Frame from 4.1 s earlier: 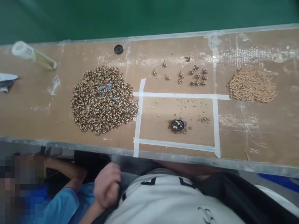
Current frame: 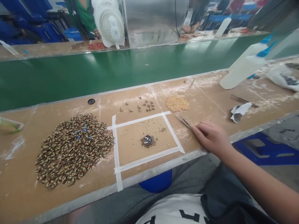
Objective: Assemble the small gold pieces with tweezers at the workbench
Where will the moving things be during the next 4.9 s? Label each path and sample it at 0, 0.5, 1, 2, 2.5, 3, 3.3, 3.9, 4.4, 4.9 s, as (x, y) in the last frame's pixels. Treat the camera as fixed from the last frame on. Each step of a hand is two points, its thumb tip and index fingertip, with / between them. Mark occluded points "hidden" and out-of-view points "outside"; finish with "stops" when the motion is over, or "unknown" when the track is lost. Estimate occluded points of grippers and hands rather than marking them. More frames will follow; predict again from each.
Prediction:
right hand: (192, 128)/(198, 136) (190, 131)/(200, 139) (182, 129)/(179, 128) (192, 84)/(192, 86) (210, 87)/(209, 87) (193, 106)/(193, 107) (166, 147)/(166, 144) (168, 142)/(169, 143) (169, 138)/(171, 140) (174, 99)/(174, 101)

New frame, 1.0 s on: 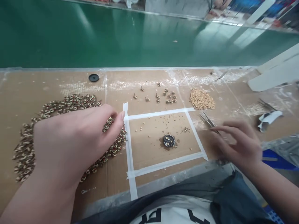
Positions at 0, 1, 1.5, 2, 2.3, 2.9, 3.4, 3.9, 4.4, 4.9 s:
right hand: (211, 132)/(210, 130) (225, 76)/(223, 79) (242, 84)/(240, 84) (232, 105)/(227, 106) (192, 151)/(189, 146) (192, 144)/(191, 145) (192, 138)/(193, 141) (202, 91)/(201, 95) (163, 106)/(163, 106) (192, 90)/(190, 93)

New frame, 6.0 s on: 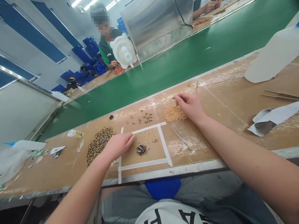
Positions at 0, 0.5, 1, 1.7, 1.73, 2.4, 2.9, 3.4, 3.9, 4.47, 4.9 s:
metal tweezers: (182, 138) (182, 138) (182, 138) (176, 133) (176, 133) (154, 100) (158, 103) (158, 102) (157, 110) (153, 115) (151, 112)
left hand: (134, 135)/(129, 142) (142, 134)/(139, 138) (138, 113)/(136, 117) (116, 161)/(117, 160) (115, 159)/(116, 158) (119, 141)/(119, 142) (137, 119)/(138, 117) (133, 115)/(136, 114) (138, 116)/(137, 114) (144, 121)/(147, 125) (144, 119)/(146, 126)
right hand: (175, 96)/(174, 102) (176, 94)/(174, 98) (176, 92)/(176, 98) (171, 134)/(181, 134) (172, 134)/(182, 135) (154, 98)/(152, 96) (152, 100)/(153, 102) (150, 104)/(158, 105) (150, 119)/(161, 118) (145, 119)/(149, 121) (143, 115)/(148, 119)

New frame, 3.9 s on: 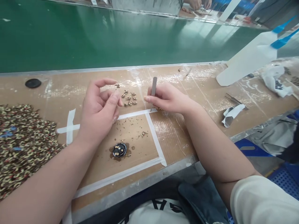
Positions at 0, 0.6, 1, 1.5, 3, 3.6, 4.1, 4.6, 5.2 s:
metal tweezers: (154, 90) (159, 90) (163, 83) (161, 86) (125, 135) (122, 146) (141, 102) (149, 90) (128, 141)
left hand: (122, 92)/(119, 87) (132, 103)/(134, 112) (134, 101)/(133, 113) (135, 100)/(134, 112) (124, 97)/(130, 91) (129, 105)/(131, 98) (135, 104)/(136, 104) (135, 105)/(134, 101) (132, 106)/(132, 104)
right hand: (143, 102)/(156, 103) (145, 99)/(147, 104) (147, 90)/(146, 100) (145, 93)/(144, 98) (118, 146)/(131, 145) (117, 153)/(126, 155) (146, 80)/(150, 98) (149, 76)/(154, 91) (118, 153)/(126, 153)

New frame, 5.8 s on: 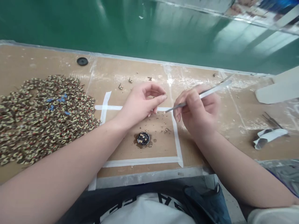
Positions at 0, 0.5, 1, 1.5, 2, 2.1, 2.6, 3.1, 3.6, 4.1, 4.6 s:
metal tweezers: (199, 97) (201, 84) (202, 83) (203, 84) (207, 83) (207, 84) (192, 81) (209, 132) (236, 134) (236, 134) hidden
white glue bottle with blue nozzle: (279, 91) (279, 91) (279, 91) (279, 91) (279, 91) (279, 91) (279, 91) (279, 91) (279, 91) hidden (224, 157)
small gold piece: (167, 96) (167, 98) (167, 98) (166, 99) (166, 96) (167, 97) (168, 97) (172, 101) (172, 101) hidden hidden
left hand: (168, 98)/(165, 95) (170, 99)/(166, 97) (169, 100)/(163, 96) (167, 100)/(149, 98) (166, 98)/(145, 97) (168, 99)/(148, 97) (158, 79)/(147, 84) (157, 79)/(151, 86) (162, 77)/(156, 92) (151, 75)/(148, 85) (136, 71)/(138, 84)
right hand: (185, 95)/(180, 107) (192, 74)/(185, 91) (191, 75)/(185, 92) (190, 76)/(183, 92) (192, 77)/(184, 94) (194, 76)/(185, 92) (180, 76)/(177, 87) (208, 129)/(196, 122) outside (281, 79)/(291, 75) (204, 152)/(197, 125)

